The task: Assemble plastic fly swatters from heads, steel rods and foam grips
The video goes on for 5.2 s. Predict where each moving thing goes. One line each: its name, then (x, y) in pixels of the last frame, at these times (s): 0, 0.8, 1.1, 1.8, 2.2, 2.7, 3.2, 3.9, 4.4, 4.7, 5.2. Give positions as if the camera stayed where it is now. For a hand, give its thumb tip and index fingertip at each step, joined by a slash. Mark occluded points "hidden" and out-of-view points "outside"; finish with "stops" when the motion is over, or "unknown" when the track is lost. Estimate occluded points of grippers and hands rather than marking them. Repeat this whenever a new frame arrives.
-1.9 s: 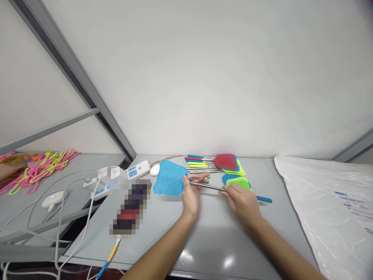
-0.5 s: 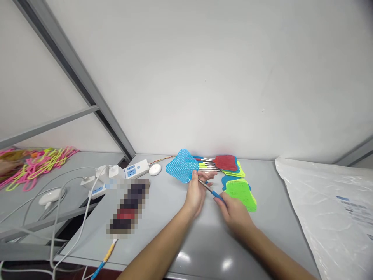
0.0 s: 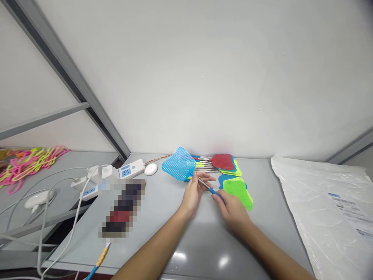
blue fly swatter: (199, 180) (197, 178) (201, 175) (207, 182) (213, 188) (198, 179) (207, 172) (207, 161) (212, 156) stops
left hand: (197, 173)/(207, 175) (186, 169)/(189, 168) (204, 178)/(210, 178) (208, 182)/(208, 190) (213, 191)/(215, 198) (196, 179)/(197, 187) (199, 173)/(198, 177) (194, 162)/(197, 154) (184, 156)/(186, 153) stops
right hand: (215, 195)/(215, 201) (216, 198)/(213, 197) (214, 201)/(210, 199) (220, 199)/(215, 197) (265, 190)/(249, 169) (249, 185)/(241, 183) (244, 180)/(234, 176) (236, 166)/(230, 165) (245, 165)/(241, 160) (234, 166)/(236, 157) (227, 170)/(232, 159)

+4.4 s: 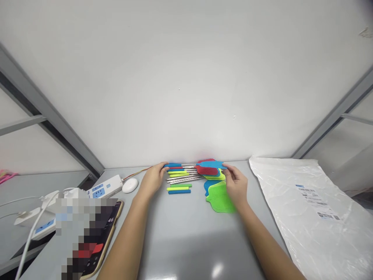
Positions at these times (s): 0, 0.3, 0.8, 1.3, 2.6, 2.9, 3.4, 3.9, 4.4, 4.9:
steel rod: (184, 181) (184, 181) (184, 181) (184, 181) (184, 181) (184, 181) (184, 181) (187, 186) (189, 186) (206, 179)
left hand: (167, 167)/(170, 164) (169, 165)/(169, 161) (170, 168)/(170, 162) (170, 173)/(168, 165) (178, 226)/(168, 207) (187, 204)/(183, 186) (183, 201)/(184, 195) (187, 203)/(182, 199) stops
right hand: (226, 170)/(223, 166) (218, 173)/(218, 163) (212, 176)/(216, 165) (208, 186)/(213, 172) (226, 224)/(234, 203) (222, 222)/(222, 202) (203, 183)/(203, 181) (201, 185)/(203, 183) (205, 182)/(204, 184) (222, 167)/(219, 169)

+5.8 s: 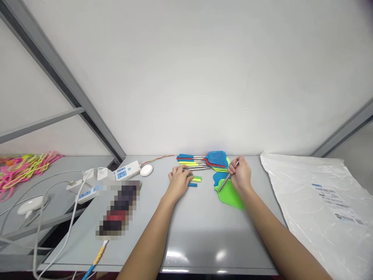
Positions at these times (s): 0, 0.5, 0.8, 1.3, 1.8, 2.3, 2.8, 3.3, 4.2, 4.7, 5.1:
steel rod: (228, 177) (225, 182) (220, 188) (224, 184) (231, 178) (235, 176) (230, 180) (222, 181) (209, 183) (207, 186) (207, 186)
green foam grip: (194, 177) (191, 175) (192, 183) (194, 188) (203, 188) (208, 189) (209, 190) (207, 189) (194, 182) (196, 184) (198, 186)
left hand: (192, 176)/(193, 177) (190, 173)/(192, 172) (197, 182)/(193, 183) (199, 189)/(194, 193) (209, 189)/(203, 192) (212, 191)/(207, 192) (212, 193)/(207, 195) (210, 191)/(206, 194) (197, 184)/(193, 186) (199, 185)/(192, 188) (200, 187)/(195, 190)
right hand: (241, 155)/(238, 161) (236, 157)/(234, 163) (229, 161)/(226, 166) (231, 159)/(230, 164) (245, 157)/(247, 167) (251, 161)/(253, 170) (246, 163)/(248, 173) (231, 168)/(233, 175) (212, 184)/(216, 188) (210, 186)/(214, 191) (209, 187)/(213, 192)

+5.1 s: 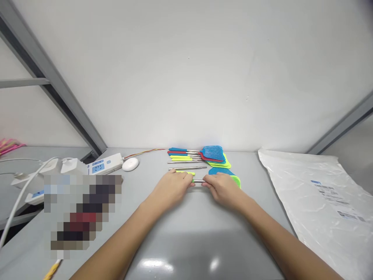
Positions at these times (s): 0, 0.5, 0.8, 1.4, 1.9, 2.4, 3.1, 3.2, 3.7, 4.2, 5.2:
steel rod: (202, 181) (201, 183) (197, 176) (198, 181) (195, 190) (197, 191) (200, 182) (202, 183) (201, 187) (201, 185) (204, 191)
green foam grip: (191, 181) (190, 178) (189, 176) (178, 183) (176, 191) (179, 192) (191, 184) (194, 185) (183, 188) stops
green swatter head: (230, 187) (230, 187) (230, 187) (230, 187) (230, 187) (230, 187) (230, 187) (230, 187) (230, 193) (233, 194) (241, 209)
left hand: (193, 183)/(187, 187) (194, 184)/(189, 188) (191, 179)/(186, 179) (149, 152)/(183, 162) (158, 153)/(184, 164) (154, 156)/(179, 170) (196, 184)/(189, 187) (198, 187)/(191, 190) (193, 186)/(183, 195) (192, 183)/(182, 195) (195, 189)/(180, 198)
right hand: (204, 183)/(208, 188) (203, 185)/(207, 190) (199, 179)/(200, 181) (200, 181)/(204, 186) (198, 189)/(204, 197) (196, 191)/(201, 199) (200, 184)/(201, 185) (201, 182)/(203, 183) (215, 187)/(216, 180) (213, 186)/(215, 186) (213, 182)/(209, 186)

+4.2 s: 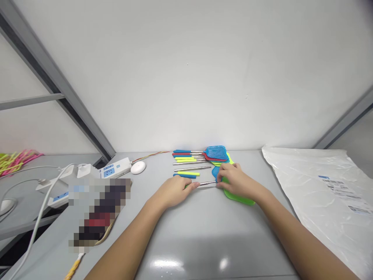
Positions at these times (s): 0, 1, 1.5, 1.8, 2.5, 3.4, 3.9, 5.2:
steel rod: (206, 184) (209, 190) (210, 193) (212, 195) (211, 197) (210, 200) (198, 174) (199, 177)
green foam grip: (189, 188) (188, 189) (190, 190) (191, 193) (191, 193) (190, 196) (180, 177) hidden
green swatter head: (238, 191) (247, 205) (248, 209) (250, 212) (250, 214) (246, 217) (229, 170) (227, 172)
left hand: (198, 183)/(189, 194) (201, 187)/(186, 197) (202, 191)/(186, 199) (203, 193)/(187, 201) (204, 195)/(185, 201) (204, 198)/(185, 203) (191, 177)/(178, 185) (194, 179)/(183, 184)
right hand: (218, 184)/(220, 184) (218, 180)/(214, 185) (218, 187)/(212, 192) (217, 191)/(212, 197) (217, 192)/(212, 198) (213, 194)/(208, 200) (233, 151)/(228, 154) (222, 169)/(218, 169)

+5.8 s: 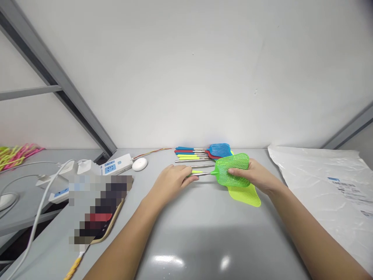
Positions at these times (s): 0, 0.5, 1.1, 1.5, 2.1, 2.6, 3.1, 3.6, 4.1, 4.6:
steel rod: (203, 174) (202, 174) (202, 173) (203, 175) (200, 166) (201, 169) (199, 174) (199, 173) (198, 172) (193, 170)
green foam grip: hidden hidden hidden hidden hidden (210, 195) (213, 185) (213, 184) (209, 179) (208, 179)
green swatter head: (233, 170) (232, 172) (233, 171) (232, 173) (225, 152) (187, 137) (173, 155) (171, 155) (170, 153) (159, 149)
left hand: (196, 177)/(187, 180) (196, 176)/(188, 181) (195, 176)/(189, 178) (197, 177)/(190, 181) (196, 172)/(194, 181) (201, 171)/(210, 169) (189, 163)/(197, 162) (187, 163)/(196, 166) (190, 164)/(197, 166) (181, 160)/(188, 160)
right hand: (230, 171)/(223, 167) (227, 172)/(221, 166) (227, 171)/(222, 164) (226, 172)/(222, 166) (250, 145)/(230, 152) (205, 184)/(201, 178) (209, 185)/(206, 184) (208, 183)/(206, 182) stops

